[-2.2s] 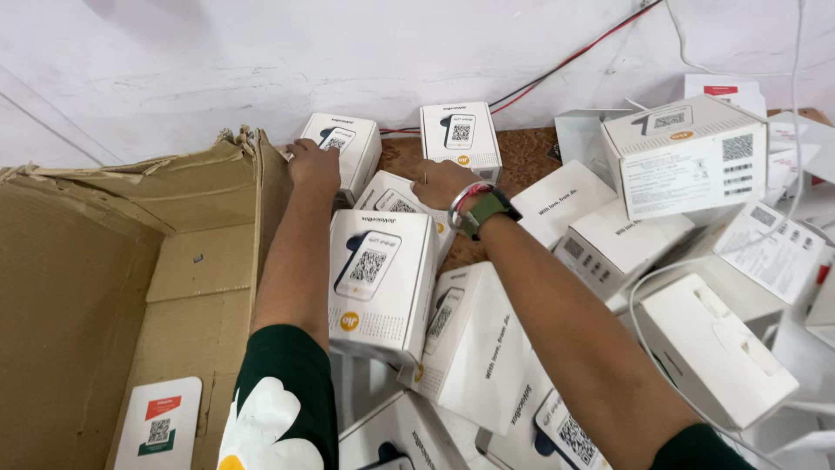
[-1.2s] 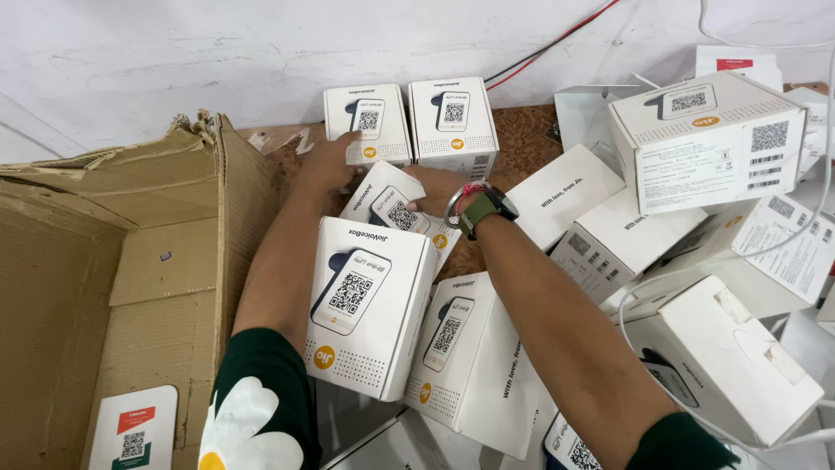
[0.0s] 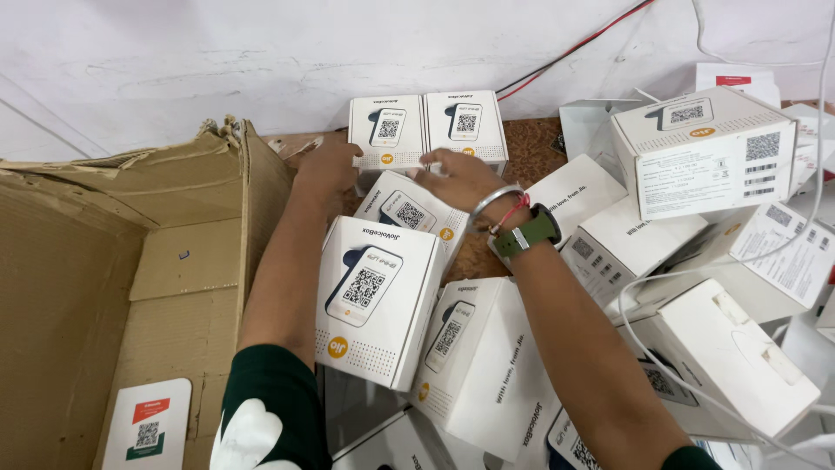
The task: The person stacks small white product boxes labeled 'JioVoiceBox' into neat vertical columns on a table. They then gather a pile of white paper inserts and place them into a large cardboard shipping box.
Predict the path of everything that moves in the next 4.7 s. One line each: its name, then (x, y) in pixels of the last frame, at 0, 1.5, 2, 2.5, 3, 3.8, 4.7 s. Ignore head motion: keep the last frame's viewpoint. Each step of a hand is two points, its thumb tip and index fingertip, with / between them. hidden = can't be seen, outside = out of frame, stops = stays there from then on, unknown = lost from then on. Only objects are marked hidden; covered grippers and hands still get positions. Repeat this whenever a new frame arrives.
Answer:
white JioVoiceBox box: (374, 299) (408, 306) (412, 313) (430, 216) (464, 103) (486, 96) (485, 113)
left hand: (356, 175)/(358, 154) (422, 338)/(347, 288) (437, 365)/(351, 299) (451, 250)/(364, 203) (501, 133)/(428, 105) (508, 161)/(469, 104) (472, 258)/(431, 210)
right hand: (415, 173)/(429, 156) (505, 295)/(489, 277) (512, 294)/(495, 287) (512, 268)/(501, 259) (511, 292)/(495, 257) (516, 307)/(496, 269) (508, 293)/(488, 266)

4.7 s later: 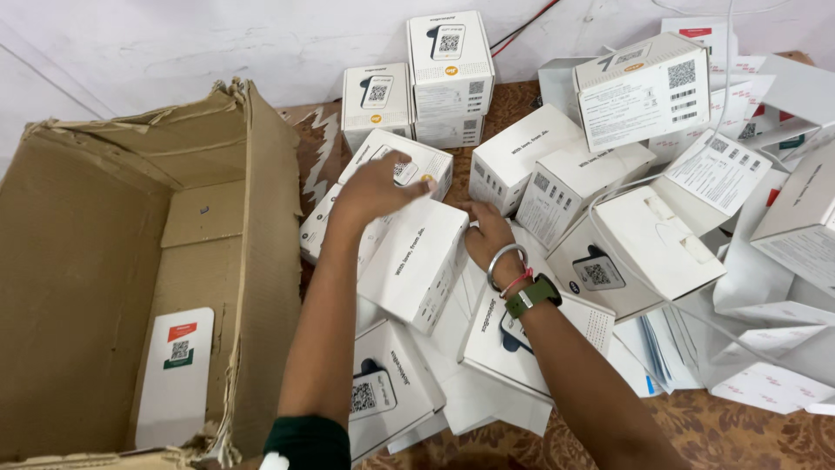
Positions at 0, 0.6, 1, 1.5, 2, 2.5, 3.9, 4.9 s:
white JioVoiceBox box: (416, 261) (414, 225) (375, 195) (370, 193) (350, 156) (351, 80) (369, 87) (364, 86)
white JioVoiceBox box: (326, 228) (326, 228) (326, 228) (326, 228) (326, 228) (326, 228) (326, 228) (342, 236)
left hand: (436, 191)/(405, 158) (421, 279)/(372, 195) (422, 234)/(427, 185) (385, 245)/(329, 186) (383, 188)/(315, 162) (393, 107)/(332, 90) (391, 158)/(356, 107) (395, 269)/(394, 218)
right hand: (476, 230)/(459, 207) (478, 202)/(469, 193) (443, 237)/(439, 198) (435, 244)/(430, 203) (397, 234)/(415, 193) (392, 232)/(405, 197) (399, 229)/(407, 206) (413, 246)/(414, 219)

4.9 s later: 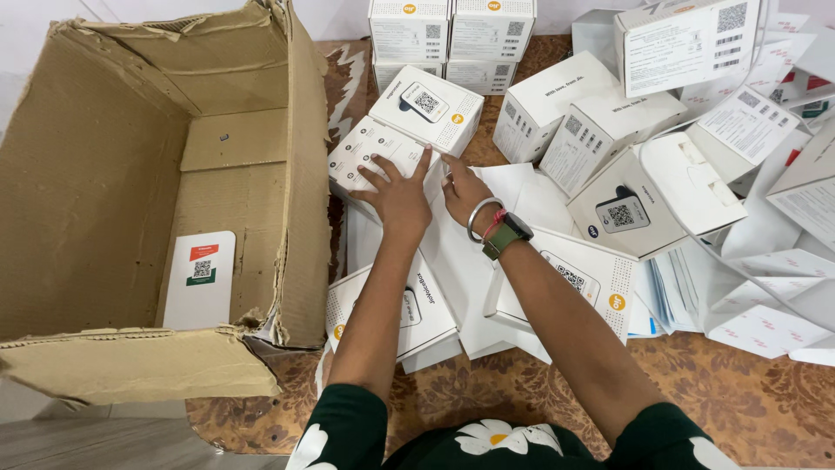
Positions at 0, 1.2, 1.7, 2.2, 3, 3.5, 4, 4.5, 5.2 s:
white JioVoiceBox box: (376, 162) (435, 166) (443, 109) (456, 84) (462, 81) outside outside outside outside
left hand: (424, 201)/(427, 150) (393, 150)/(369, 146) (392, 142)/(371, 121) (427, 115)/(404, 117) (418, 127)/(411, 122) (466, 67)/(442, 42) (457, 70)/(453, 8) (466, 74)/(452, 18) (465, 60)/(454, 13)
right hand: (443, 180)/(446, 154) (457, 142)/(441, 156) (438, 162)/(492, 80) (436, 160)/(425, 130) (474, 125)/(492, 116) (556, 22)/(540, 46) outside outside outside

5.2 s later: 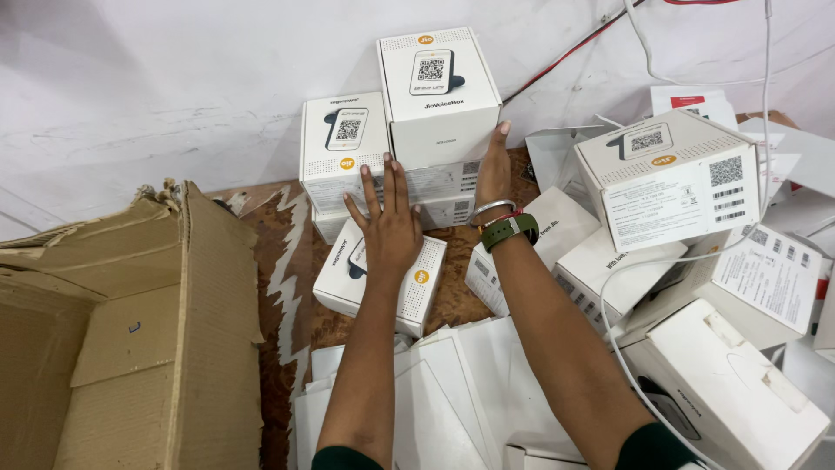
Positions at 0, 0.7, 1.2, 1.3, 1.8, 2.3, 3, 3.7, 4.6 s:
white JioVoiceBox box: (378, 278) (378, 278) (378, 278) (378, 278) (378, 278) (382, 301) (374, 295) (344, 309) (335, 186)
left hand: (416, 205)/(395, 162) (412, 211)/(398, 164) (399, 219)/(402, 165) (399, 221)/(403, 166) (397, 220)/(406, 166) (407, 291)/(384, 260) (424, 344)/(339, 281) (325, 303)/(311, 300) (352, 247)/(302, 210)
right hand: (507, 122)/(489, 129) (501, 128)/(491, 124) (503, 131)/(496, 123) (504, 130)/(506, 121) (506, 135)/(511, 123) (419, 273)/(429, 234) (411, 266)/(420, 248) (379, 292)/(389, 268) (397, 245)/(410, 201)

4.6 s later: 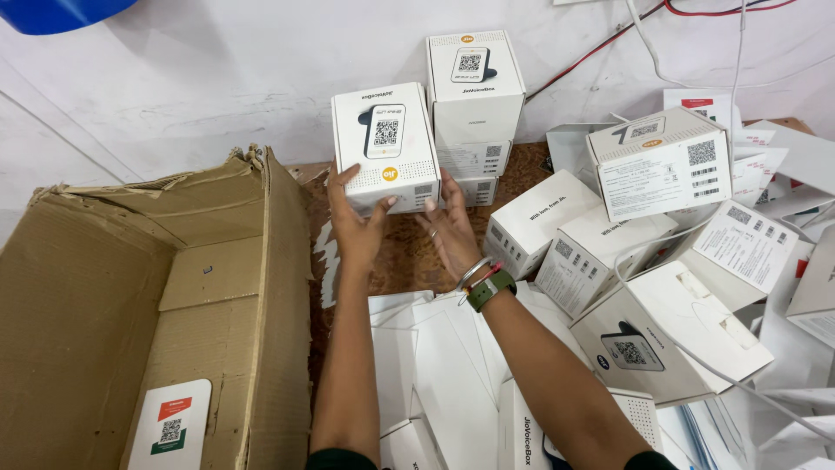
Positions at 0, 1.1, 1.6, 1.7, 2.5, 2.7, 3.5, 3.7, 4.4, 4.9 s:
white JioVoiceBox box: (385, 199) (385, 199) (385, 199) (385, 199) (385, 199) (385, 199) (385, 199) (385, 199) (385, 204) (354, 208)
white JioVoiceBox box: (472, 191) (472, 191) (472, 191) (472, 191) (472, 191) (472, 191) (472, 191) (472, 191) (457, 198) (425, 203)
white JioVoiceBox box: (474, 158) (474, 158) (474, 158) (474, 158) (474, 158) (474, 158) (474, 158) (474, 158) (467, 168) (427, 177)
white JioVoiceBox box: (392, 152) (392, 152) (392, 152) (392, 152) (392, 152) (392, 152) (392, 152) (392, 152) (382, 174) (344, 182)
white JioVoiceBox box: (475, 82) (475, 82) (475, 82) (475, 82) (475, 82) (475, 82) (475, 82) (475, 82) (469, 89) (419, 97)
white JioVoiceBox box: (386, 146) (389, 89) (379, 110) (379, 110) (379, 110) (379, 110) (379, 110) (379, 110) (374, 101) (326, 109)
left hand: (394, 201)/(358, 167) (390, 124)/(360, 87) (406, 239)/(379, 204) (424, 265)/(397, 228) (625, 326)/(598, 284) (612, 332)/(591, 296) (415, 278)/(403, 268) (398, 275)/(380, 255) (381, 232)/(347, 202) (379, 229)/(337, 202)
right hand: (430, 199)/(442, 170) (408, 222)/(413, 187) (441, 209)/(437, 192) (450, 222)/(446, 204) (653, 244)/(669, 211) (666, 232)/(683, 198) (538, 121)/(528, 125) (534, 127)/(520, 142) (511, 109)/(497, 108) (458, 140)/(458, 159)

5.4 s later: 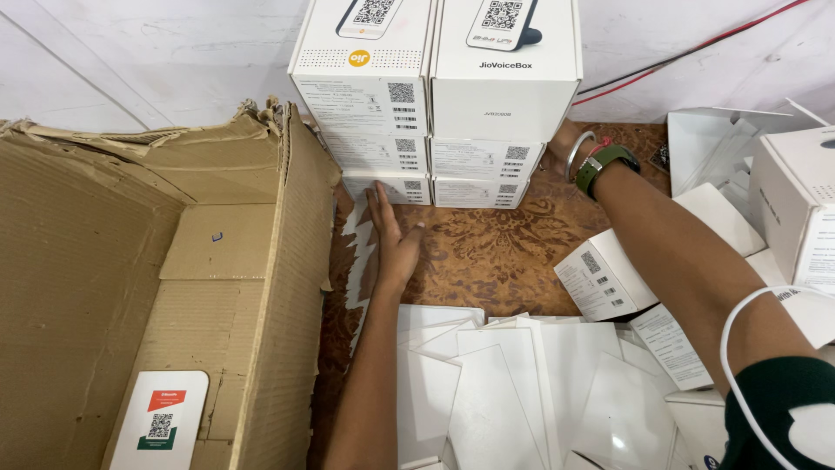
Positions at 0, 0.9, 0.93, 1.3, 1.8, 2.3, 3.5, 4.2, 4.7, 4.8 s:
white JioVoiceBox box: (389, 188) (369, 191) stops
white JioVoiceBox box: (479, 191) (458, 198) stops
white JioVoiceBox box: (485, 158) (460, 162) stops
white JioVoiceBox box: (378, 153) (358, 154) stops
white JioVoiceBox box: (505, 59) (484, 80) stops
white JioVoiceBox box: (364, 59) (341, 69) stops
white JioVoiceBox box: outside outside outside outside outside outside (482, 401) (494, 380) (475, 368) (478, 363)
left hand: (419, 225)/(374, 180) (415, 235)/(384, 193) (416, 237)/(387, 196) (423, 279)/(424, 241) (397, 390)/(394, 352) (382, 433)/(378, 388) outside/(434, 365) outside/(454, 397) (519, 450)/(428, 377) (522, 446)/(422, 369)
right hand: (522, 107)/(513, 122) (565, 116)/(561, 98) (570, 122)/(564, 103) (553, 274)/(538, 247) outside outside outside/(527, 363) (552, 421)/(582, 326) (568, 366)/(590, 320) (580, 343)/(607, 297)

